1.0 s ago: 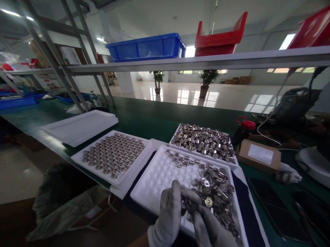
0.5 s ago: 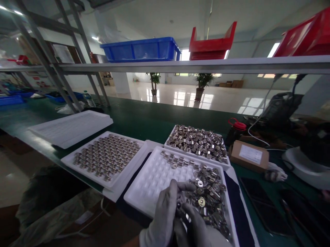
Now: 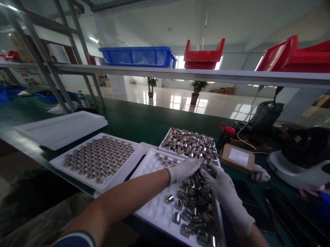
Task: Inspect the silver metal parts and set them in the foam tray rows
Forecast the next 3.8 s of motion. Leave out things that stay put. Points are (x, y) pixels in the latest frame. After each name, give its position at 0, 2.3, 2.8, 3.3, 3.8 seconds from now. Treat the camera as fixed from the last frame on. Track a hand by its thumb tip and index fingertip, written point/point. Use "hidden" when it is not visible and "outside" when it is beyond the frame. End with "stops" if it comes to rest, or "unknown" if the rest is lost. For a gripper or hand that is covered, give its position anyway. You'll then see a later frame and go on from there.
small silver metal parts: hidden (178, 201) (175, 211) (171, 212) (210, 170)
left hand: (208, 166)/(206, 168) (174, 180)/(187, 179) (181, 196)/(183, 188) (164, 183)/(178, 202) (162, 165)/(164, 153)
right hand: (202, 169)/(200, 166) (179, 209)/(176, 193) (183, 214)/(177, 204) (170, 219)/(168, 205) (207, 170)/(209, 168)

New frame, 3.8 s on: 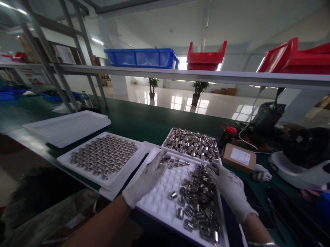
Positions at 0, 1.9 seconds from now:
small silver metal parts: (165, 160) (172, 198)
left hand: (166, 163)/(167, 151) (164, 177)/(175, 182)
right hand: (210, 168)/(211, 166) (171, 206)/(172, 194)

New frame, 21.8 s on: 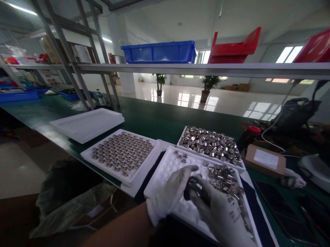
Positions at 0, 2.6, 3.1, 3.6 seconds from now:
right hand: (195, 186)/(192, 178) (188, 202)/(183, 185) unknown

